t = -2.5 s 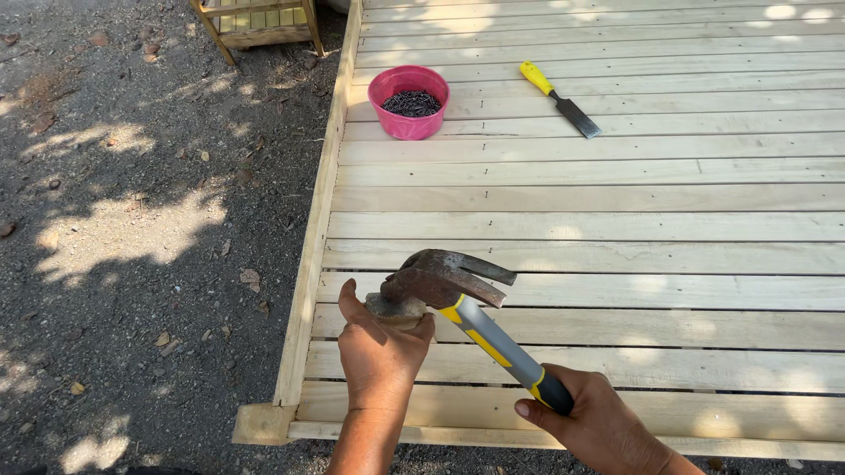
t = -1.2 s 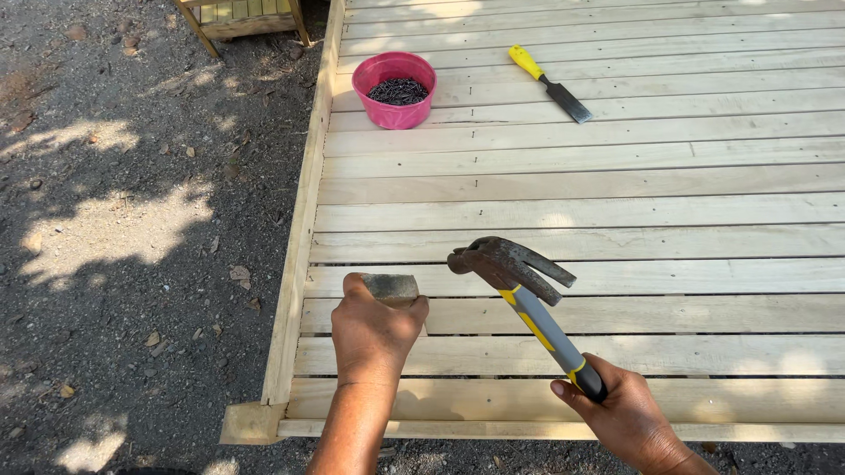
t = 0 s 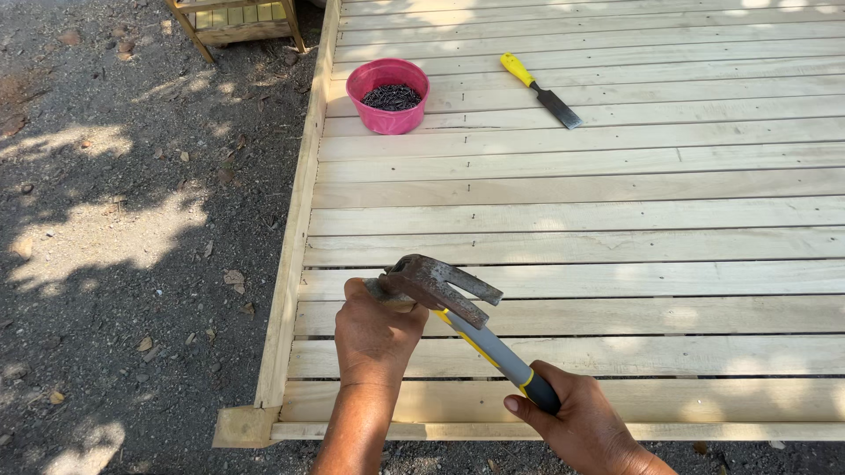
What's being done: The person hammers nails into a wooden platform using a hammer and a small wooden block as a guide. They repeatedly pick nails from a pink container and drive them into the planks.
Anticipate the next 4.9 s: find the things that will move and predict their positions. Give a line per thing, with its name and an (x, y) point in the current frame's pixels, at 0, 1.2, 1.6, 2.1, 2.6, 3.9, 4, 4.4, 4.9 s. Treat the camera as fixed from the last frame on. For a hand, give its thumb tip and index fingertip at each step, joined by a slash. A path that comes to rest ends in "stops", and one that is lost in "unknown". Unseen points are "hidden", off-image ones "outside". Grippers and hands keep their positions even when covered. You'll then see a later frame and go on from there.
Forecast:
claw hammer with yellow and grey handle: (478, 335) (539, 330) (547, 320) (545, 336) (516, 348) (452, 328) (446, 313) (421, 318) (429, 312)
small wooden block: (391, 298) (394, 296) (397, 296) (399, 299) (380, 313) (315, 274) (316, 268) (320, 273) (327, 263)
left hand: (426, 297)/(381, 298) (421, 302)/(380, 300) (424, 305)/(381, 301) (425, 310)/(386, 302) (408, 316)/(365, 306) (322, 276)/(276, 271) (322, 264)/(282, 259) (329, 273)/(284, 261) (345, 260)/(298, 245)
right hand: (505, 397)/(532, 404) (559, 384)/(579, 394) (566, 380)/(587, 389) (567, 392)/(585, 396) (544, 405)/(558, 401) (469, 381)/(493, 387) (456, 364)/(482, 372) (415, 353)/(434, 358) (425, 346)/(443, 354)

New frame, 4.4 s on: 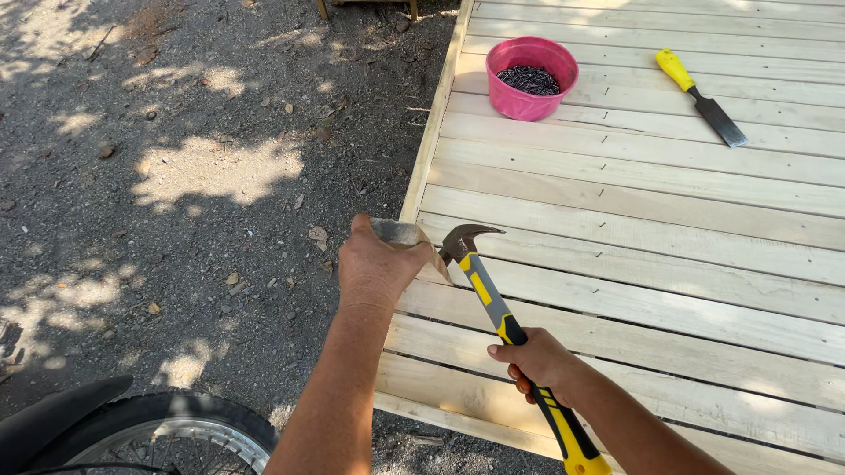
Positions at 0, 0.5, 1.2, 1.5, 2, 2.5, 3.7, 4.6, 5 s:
claw hammer with yellow and grey handle: (499, 314) (508, 310) (494, 325) (483, 345) (496, 349) (479, 409) (518, 422) (516, 354) (518, 353)
small wooden block: (417, 248) (426, 240) (435, 233) (451, 240) (451, 247) (457, 245) (457, 251) (440, 255) (447, 259)
left hand: (428, 251)/(383, 229) (446, 240)/(399, 216) (454, 229)/(402, 187) (478, 234)/(446, 220) (468, 210)/(453, 198) (478, 197)/(459, 190) (473, 215)/(461, 205) (448, 219)/(433, 206) (460, 216)/(441, 201)
right hand: (487, 349)/(506, 358) (498, 343)/(516, 356) (476, 374)/(492, 385) (453, 387)/(467, 403) (462, 390)/(474, 410) (451, 437)/(468, 447) (547, 466)/(561, 463) (545, 369)/(554, 362) (551, 371)/(566, 371)

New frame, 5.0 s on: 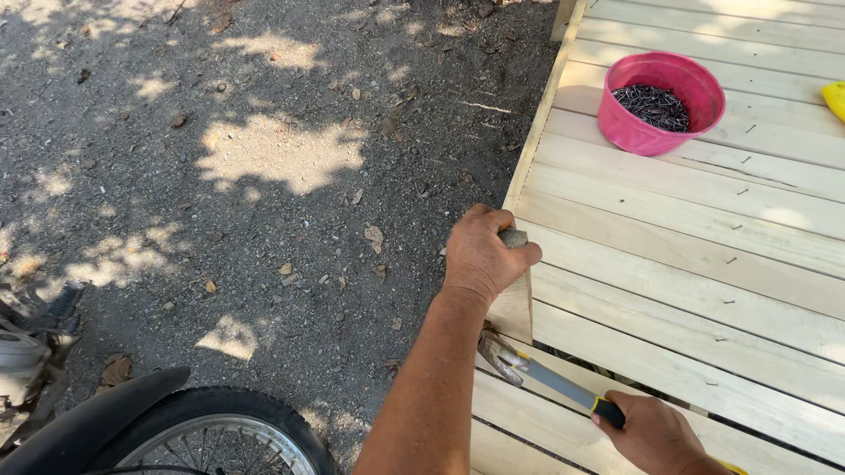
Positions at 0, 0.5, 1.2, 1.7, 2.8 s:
claw hammer with yellow and grey handle: (565, 388) (561, 370) (564, 380) (555, 382) (571, 409)
small wooden block: (512, 290) (518, 282) (538, 279) (569, 223) (590, 286)
left hand: (534, 246)/(513, 224) (546, 259)/(514, 229) (543, 268)/(547, 233) (586, 223)/(577, 183) (605, 283)/(594, 243)
right hand: (600, 416)/(616, 418) (581, 407)/(598, 414) (584, 423)/(598, 429) (578, 432)/(594, 438) (598, 464)/(603, 470)

